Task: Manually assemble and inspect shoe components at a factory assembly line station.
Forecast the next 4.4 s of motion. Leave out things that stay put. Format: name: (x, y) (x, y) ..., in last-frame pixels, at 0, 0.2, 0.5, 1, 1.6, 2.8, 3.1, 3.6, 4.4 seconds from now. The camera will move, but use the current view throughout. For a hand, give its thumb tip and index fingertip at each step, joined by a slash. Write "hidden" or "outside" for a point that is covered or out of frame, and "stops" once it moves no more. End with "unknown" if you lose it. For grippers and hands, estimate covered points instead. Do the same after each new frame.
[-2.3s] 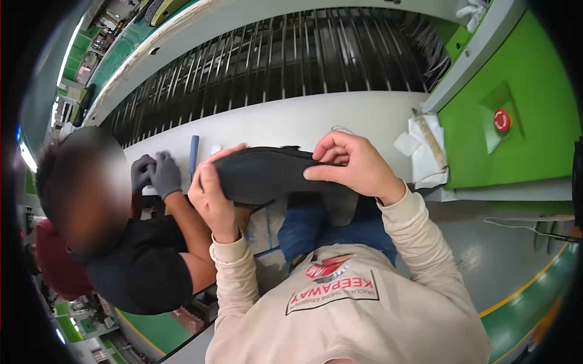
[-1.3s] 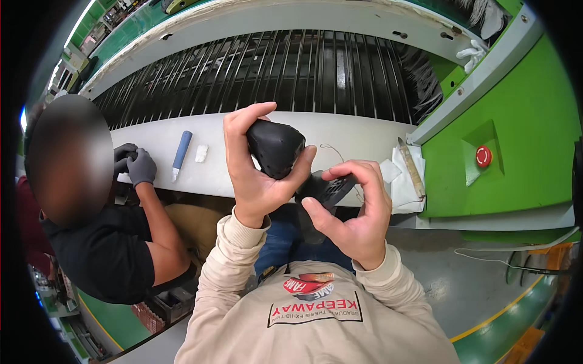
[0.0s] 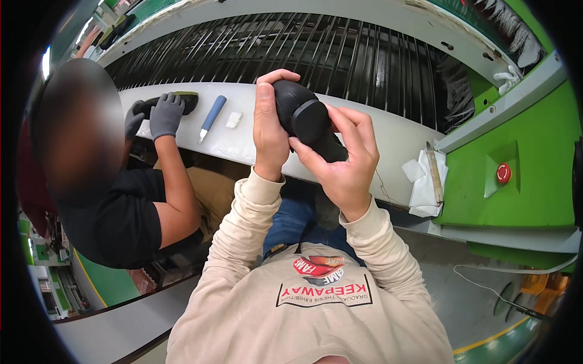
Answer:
black and olive perforated shoe upper: (291, 100) (289, 99) (285, 106) (299, 153) (298, 154) (309, 157) (314, 157) (331, 148) (335, 149)
black rubber shoe sole: (319, 132) (316, 130) (312, 140) (317, 177) (315, 177) (317, 170) (315, 169) (332, 167) (335, 167)
left hand: (258, 83)/(293, 75) (257, 85)/(291, 77) (265, 108)/(284, 91) (335, 188)/(295, 124) (330, 178)/(295, 124) (307, 174)/(294, 148) (300, 170)/(290, 150) (299, 163)/(298, 154) (290, 157)/(287, 152)
right hand: (297, 143)/(324, 107) (297, 142)/(322, 106) (297, 150)/(319, 112) (306, 184)/(327, 151) (310, 186)/(325, 151) (312, 179)/(322, 159) (313, 175)/(319, 144) (369, 167)/(374, 154) (378, 163)/(376, 152)

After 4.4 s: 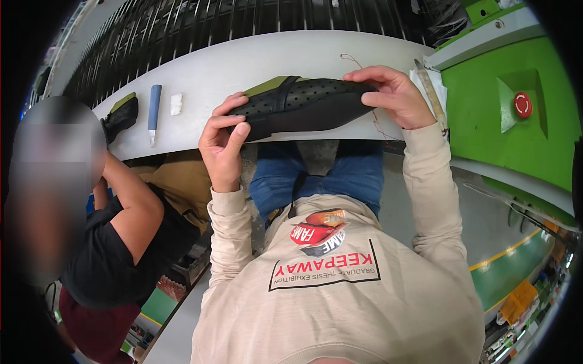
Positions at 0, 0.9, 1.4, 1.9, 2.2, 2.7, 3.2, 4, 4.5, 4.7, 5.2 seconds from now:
black and olive perforated shoe upper: (301, 96) (300, 93) (297, 93) (289, 86) (279, 75) (315, 88) (314, 91) (293, 100) (296, 97) (291, 114) (287, 123)
black rubber shoe sole: (308, 117) (307, 114) (303, 114) (297, 110) (299, 80) (319, 110) (317, 110) (298, 125) (306, 122) (298, 130) (293, 140)
left hand: (249, 124)/(244, 119) (254, 120)/(247, 117) (274, 113)/(258, 114) (271, 101)/(234, 83) (293, 106)/(264, 82) (297, 125)/(282, 95) (297, 126)/(284, 94) (292, 120)/(281, 98) (294, 117)/(284, 101) (291, 135)/(278, 111) (281, 146)/(273, 127)
right hand: (361, 98)/(355, 85) (351, 85)/(353, 79) (325, 92)/(343, 80) (315, 94)/(335, 65) (307, 102)/(332, 70) (348, 101)/(350, 72) (348, 101)/(351, 78) (311, 109)/(313, 99) (313, 107)/(311, 90) (305, 122)/(296, 97) (297, 128)/(293, 109)

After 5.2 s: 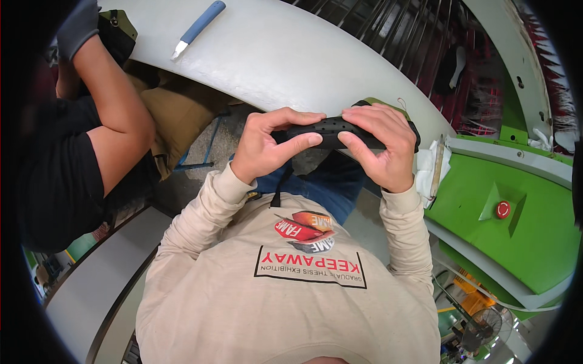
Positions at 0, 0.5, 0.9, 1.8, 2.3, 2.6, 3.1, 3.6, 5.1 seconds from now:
black and olive perforated shoe upper: (335, 126) (386, 124) (427, 145) (434, 125) (412, 119) (410, 122) (403, 120) hidden hidden
black rubber shoe sole: (332, 143) (391, 148) (429, 163) (437, 146) (417, 139) (417, 140) (404, 140) hidden hidden
left hand: (315, 141)/(316, 119) (379, 151)/(389, 109) (439, 185)/(457, 150) (417, 165)/(440, 111) (402, 150)/(412, 101) (403, 153)/(414, 105) (379, 158)/(382, 92) unknown
right hand: (343, 136)/(351, 118) (400, 144)/(410, 111) (457, 171)/(462, 149) (502, 151)/(491, 128) (485, 132)/(469, 113) (476, 131)/(465, 117) (463, 134)/(471, 119) unknown

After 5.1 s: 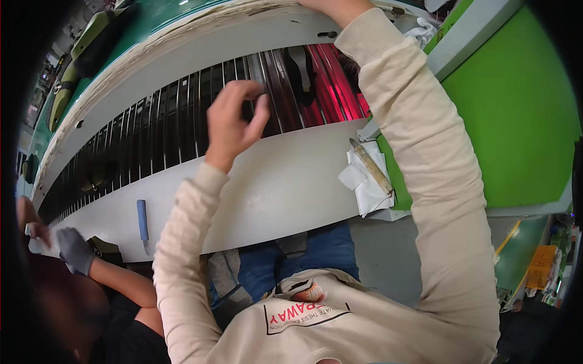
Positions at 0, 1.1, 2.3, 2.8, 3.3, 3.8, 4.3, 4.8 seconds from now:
black and olive perforated shoe upper: (301, 73) (260, 144) (260, 214) (262, 212) (266, 211) (267, 211) (287, 239) (300, 256)
black rubber shoe sole: hidden outside (297, 242) (291, 253) (291, 250) (292, 249) (310, 268) (325, 279)
left hand: (260, 95)/(256, 85) (277, 118)/(238, 106) (259, 219)/(267, 186) (266, 250)/(265, 191) (273, 242)/(270, 193) (271, 239)/(270, 195) (294, 262)/(295, 216) (310, 277)/(308, 230)
right hand: outside outside (308, 258)/(296, 241) (304, 260)/(294, 246) (305, 261)/(296, 245) (305, 260)/(296, 246) (313, 248)/(319, 243) (318, 261)/(332, 259)

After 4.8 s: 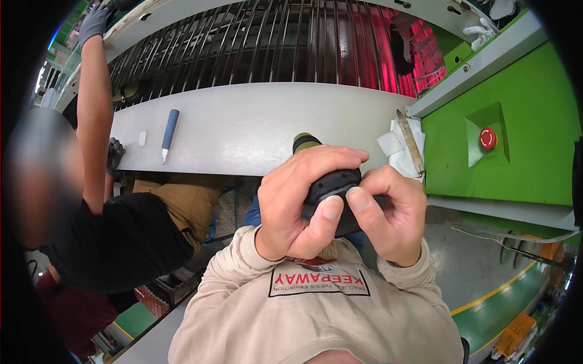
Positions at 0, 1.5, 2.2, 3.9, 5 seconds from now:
black and olive perforated shoe upper: (328, 182) (329, 145) (282, 142) (331, 170) (284, 171)
black rubber shoe sole: (346, 215) (331, 111) (279, 135) (380, 181) (325, 145)
left hand: (335, 202)/(346, 154) (292, 75)/(315, 64) (243, 137)/(264, 94) (377, 203)/(365, 183) (289, 120)/(287, 119)
right hand: (345, 192)/(358, 200) (321, 85)/(332, 78) (295, 143)/(314, 129) (390, 164)/(373, 154) (359, 166)/(355, 147)

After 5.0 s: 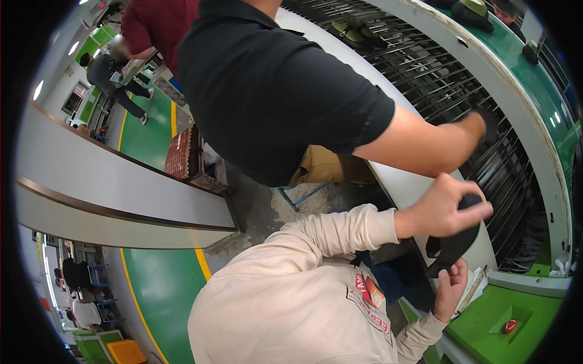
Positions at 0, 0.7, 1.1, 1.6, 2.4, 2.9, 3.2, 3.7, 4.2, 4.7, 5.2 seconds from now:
black and olive perforated shoe upper: (446, 232) (453, 219) (501, 229) (480, 214) (446, 237) (447, 247) (448, 250) (445, 254) (447, 251) (441, 227) (432, 231)
black rubber shoe sole: (458, 241) (460, 246) (482, 278) (470, 266) (421, 272) (418, 276) (420, 278) (419, 284) (422, 280) (434, 238) (419, 242)
left hand: (483, 216)/(477, 212) (475, 211)/(473, 178) (491, 250)/(517, 209) (481, 230)/(504, 185) (441, 263)/(466, 227) (451, 219)/(461, 241) (453, 222)/(461, 246) (434, 278)/(455, 245) (439, 274)/(459, 242) (430, 212)/(432, 189) (407, 232)/(415, 205)
right hand: (446, 270)/(455, 258) (474, 236)/(485, 225) (477, 269)/(490, 263) (470, 251)/(474, 257) (441, 267)/(451, 260) (442, 269)/(448, 268) (442, 272)/(450, 271) (436, 272)/(446, 275) (438, 271)/(462, 271) (435, 241)/(453, 237) (416, 243)/(430, 242)

